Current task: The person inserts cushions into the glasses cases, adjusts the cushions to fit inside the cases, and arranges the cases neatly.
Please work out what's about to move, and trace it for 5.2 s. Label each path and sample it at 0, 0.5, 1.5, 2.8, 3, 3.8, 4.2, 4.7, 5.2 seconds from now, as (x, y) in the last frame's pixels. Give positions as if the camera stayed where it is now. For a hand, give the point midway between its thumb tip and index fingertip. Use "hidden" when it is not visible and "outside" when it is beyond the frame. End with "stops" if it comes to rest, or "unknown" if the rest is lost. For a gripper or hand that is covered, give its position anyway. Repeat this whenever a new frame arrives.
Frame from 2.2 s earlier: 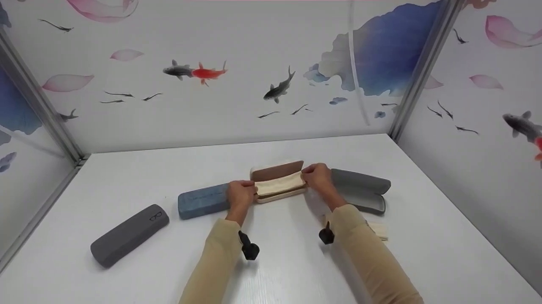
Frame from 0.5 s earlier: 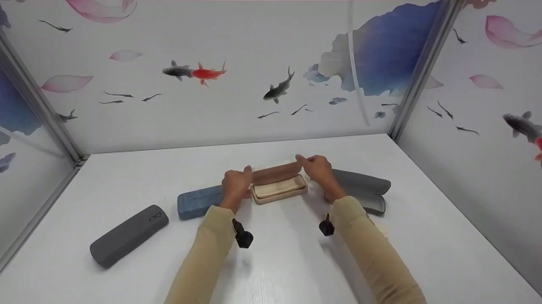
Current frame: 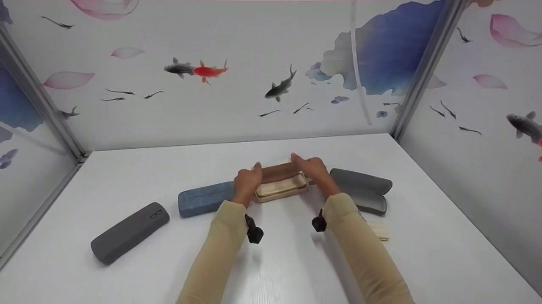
left hand: (259, 171) (256, 171) (260, 177) (263, 183) (263, 184) (261, 189) (264, 191) (273, 176) (299, 178)
right hand: (304, 160) (303, 161) (305, 166) (305, 176) (306, 177) (306, 183) (306, 183) (320, 179) (348, 184)

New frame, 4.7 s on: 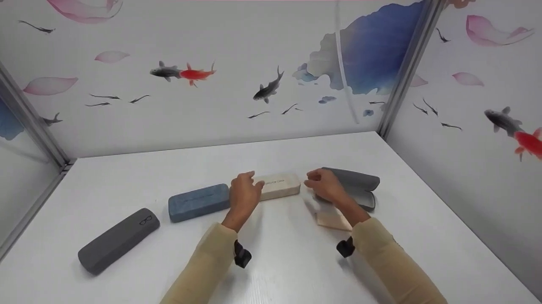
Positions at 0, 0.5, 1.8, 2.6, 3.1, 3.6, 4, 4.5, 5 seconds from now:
pale yellow folded cushion: (335, 220) (335, 220) (349, 224) (349, 220) (351, 206) (352, 195) (348, 190) (349, 194) (348, 195)
left hand: (263, 177) (290, 178) (325, 211) (325, 213) (325, 198) (326, 187) (324, 182) (326, 186) (320, 178)
right hand: (310, 179) (337, 182) (369, 222) (372, 220) (372, 206) (375, 194) stops

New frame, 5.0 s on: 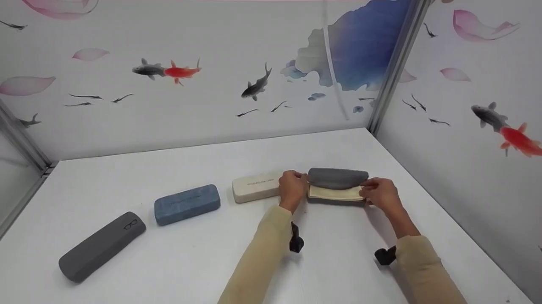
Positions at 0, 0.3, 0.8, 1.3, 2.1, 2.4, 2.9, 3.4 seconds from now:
left hand: (309, 177) (310, 172) (311, 171) (316, 174) (318, 183) (318, 181) (316, 186) (315, 189)
right hand: (363, 189) (364, 188) (372, 171) (364, 177) (362, 182) (363, 183) (362, 186) (363, 188)

